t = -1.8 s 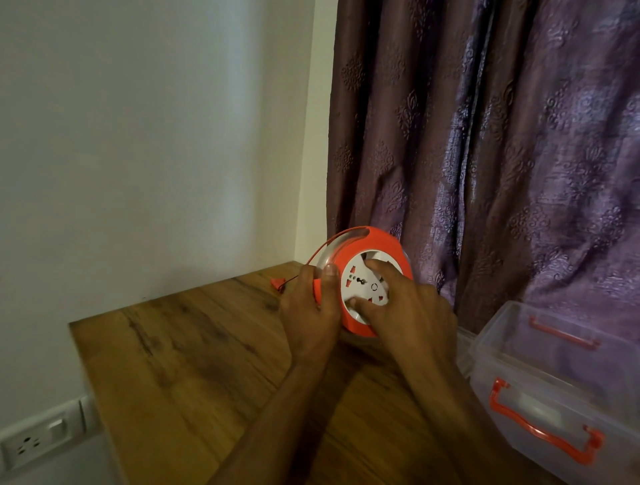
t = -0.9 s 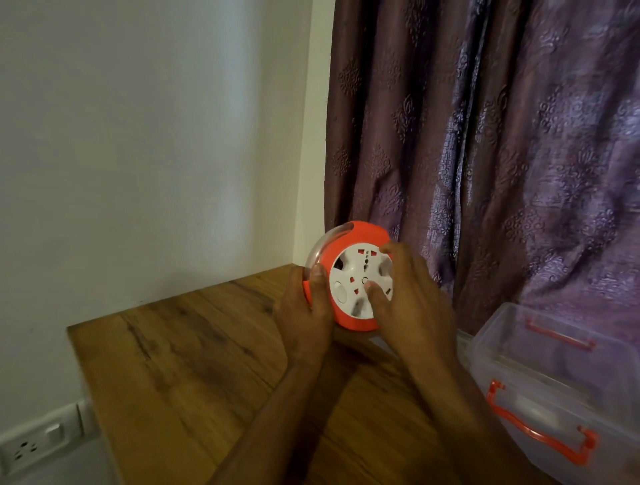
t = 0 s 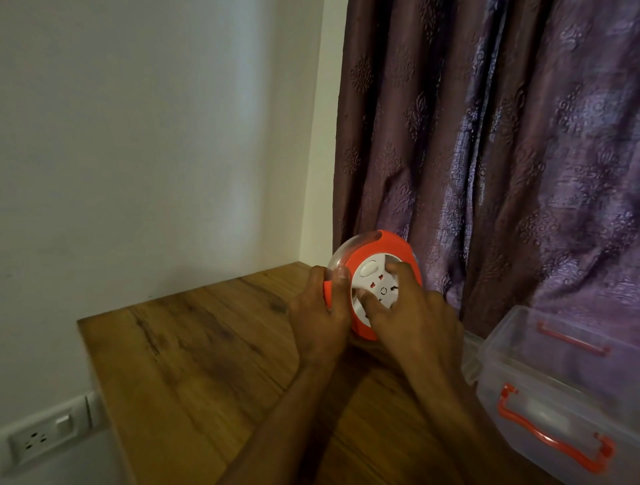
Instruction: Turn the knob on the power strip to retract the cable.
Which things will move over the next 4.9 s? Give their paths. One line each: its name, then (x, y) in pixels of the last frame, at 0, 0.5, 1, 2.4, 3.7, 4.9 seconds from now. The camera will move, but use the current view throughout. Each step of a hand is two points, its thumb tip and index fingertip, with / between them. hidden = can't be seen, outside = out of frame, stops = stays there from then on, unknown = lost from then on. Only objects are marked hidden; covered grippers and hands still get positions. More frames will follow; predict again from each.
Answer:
red and white round power strip reel: (375, 284) (386, 292) (382, 280) (387, 271) (391, 280) (364, 290)
left hand: (340, 269)/(337, 270) (356, 273)/(348, 275) (340, 276)/(343, 272) (356, 277)/(346, 272) (372, 266)/(347, 236) (299, 257)/(298, 248)
right hand: (360, 287)/(389, 258) (381, 273)/(400, 289) (370, 280)/(384, 242) (367, 287)/(391, 240) (375, 289)/(397, 249) (350, 307)/(357, 264)

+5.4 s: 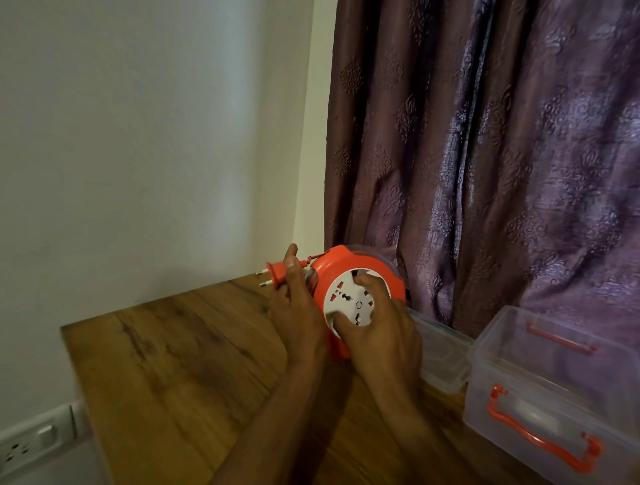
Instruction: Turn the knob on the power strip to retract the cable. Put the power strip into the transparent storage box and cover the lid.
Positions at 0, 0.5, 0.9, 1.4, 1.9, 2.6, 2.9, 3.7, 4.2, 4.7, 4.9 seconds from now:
red and white round power strip reel: (356, 300) (354, 305) (358, 303) (352, 303) (352, 303) (354, 318) (365, 302) (386, 297) (357, 296) (316, 380) (315, 382)
right hand: (330, 314)/(358, 274) (323, 315)/(356, 281) (331, 305)/(366, 280) (323, 312)/(358, 277) (324, 315)/(353, 278) (329, 315)/(364, 295) (338, 306)/(374, 279) (367, 290)/(401, 279) (381, 293)/(396, 273) (343, 350)/(351, 356) (344, 351)/(348, 361)

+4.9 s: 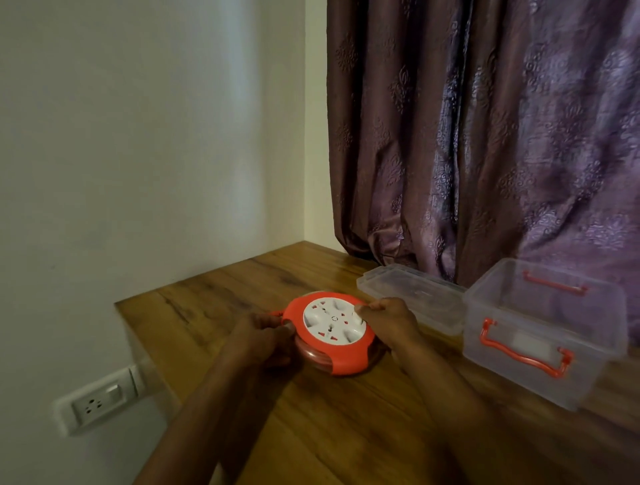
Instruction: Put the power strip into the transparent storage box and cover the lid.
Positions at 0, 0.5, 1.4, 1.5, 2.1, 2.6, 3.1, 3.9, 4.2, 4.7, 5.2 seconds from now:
red and white round power strip reel: (332, 329) (323, 329) (323, 327) (323, 327) (323, 327) (323, 327) (314, 302) (436, 318) (439, 329) (445, 368) (446, 375)
transparent storage box with red handles: (542, 329) (542, 329) (481, 389) (461, 399) (427, 395) stops
left hand: (290, 327)/(293, 334) (285, 337)/(284, 340) (412, 407)/(444, 380) (385, 431)/(420, 398) (307, 360)/(316, 327) (297, 329)/(298, 338) (294, 299)/(297, 300) (564, 433)/(456, 334) (534, 429)/(450, 376) (533, 443)/(465, 429) (415, 385)/(388, 390)
right hand: (356, 304)/(360, 313) (360, 316)/(357, 302) (560, 312)/(548, 295) (536, 316)/(519, 309) (470, 276)/(465, 280) (351, 286)/(357, 284) (338, 287)/(341, 282) (449, 287)/(431, 273) (455, 298)/(438, 282) (459, 323)/(436, 304) (453, 328)/(439, 312)

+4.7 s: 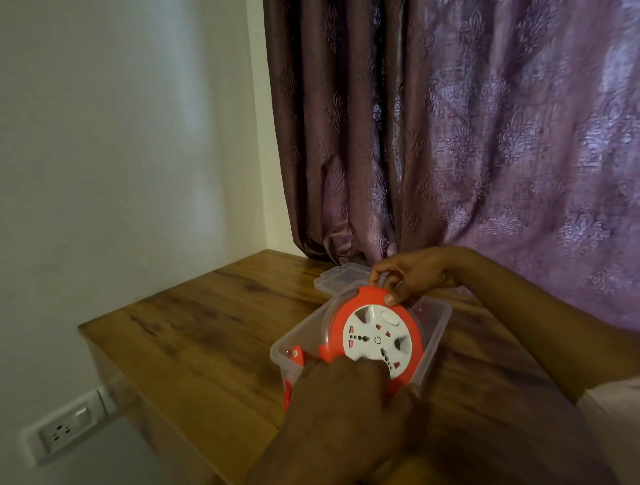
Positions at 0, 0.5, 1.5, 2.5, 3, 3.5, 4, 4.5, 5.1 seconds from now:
red and white round power strip reel: (372, 340) (375, 346) (383, 341) (385, 344) (385, 348) stops
transparent plastic lid: (347, 280) (347, 280) (347, 280) (347, 280) (347, 280) (363, 273) (359, 266) (357, 211) (386, 311)
left hand: (418, 379)/(383, 382) (344, 353)/(327, 362) (353, 355)/(348, 351) (366, 377)/(386, 340) (368, 361)/(374, 363) (322, 282)/(327, 289) (303, 289)/(307, 294) (292, 226)/(271, 198) (308, 313)/(304, 283)
right hand: (387, 305)/(371, 292) (383, 310)/(374, 298) (381, 322)/(388, 318) (381, 321)/(391, 322) (385, 305)/(379, 302) (408, 290)/(400, 289) (406, 283)/(402, 282) (442, 184)/(442, 185) (415, 235)/(406, 241)

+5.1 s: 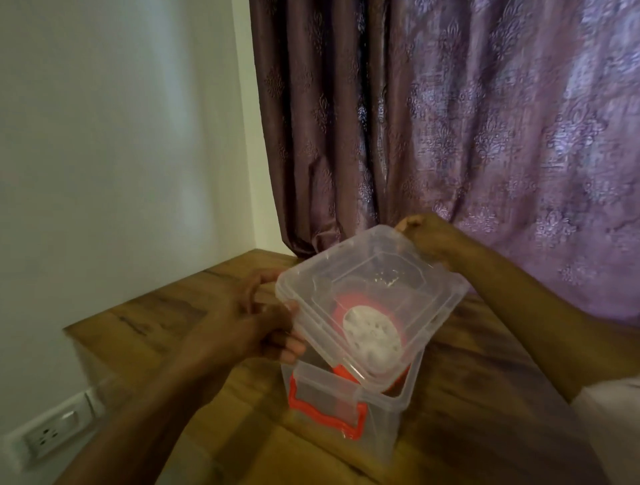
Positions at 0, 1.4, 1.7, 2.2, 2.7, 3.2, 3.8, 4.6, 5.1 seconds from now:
transparent storage box with red handles: (353, 375) (353, 375) (353, 375) (356, 368) (299, 350) (260, 347) (255, 348) (316, 284) (313, 268)
transparent plastic lid: (372, 302) (352, 338) (351, 337) (352, 339) (297, 316) (258, 311) (252, 315) (314, 255) (312, 243)
left hand: (299, 305)/(294, 278) (324, 425)/(316, 347) (320, 386)/(330, 354) (341, 359)/(336, 356) (226, 292)/(236, 306) (367, 368)/(347, 291) (357, 344)/(339, 314) (325, 295)/(311, 253) (321, 284)/(309, 239)
right hand: (399, 232)/(391, 238) (349, 274)/(356, 275) (350, 274)/(354, 277) (348, 275)/(353, 277) (357, 291)/(365, 309) (332, 286)/(344, 310) (328, 275)/(331, 266) (334, 263)/(340, 258) (330, 243)/(331, 245)

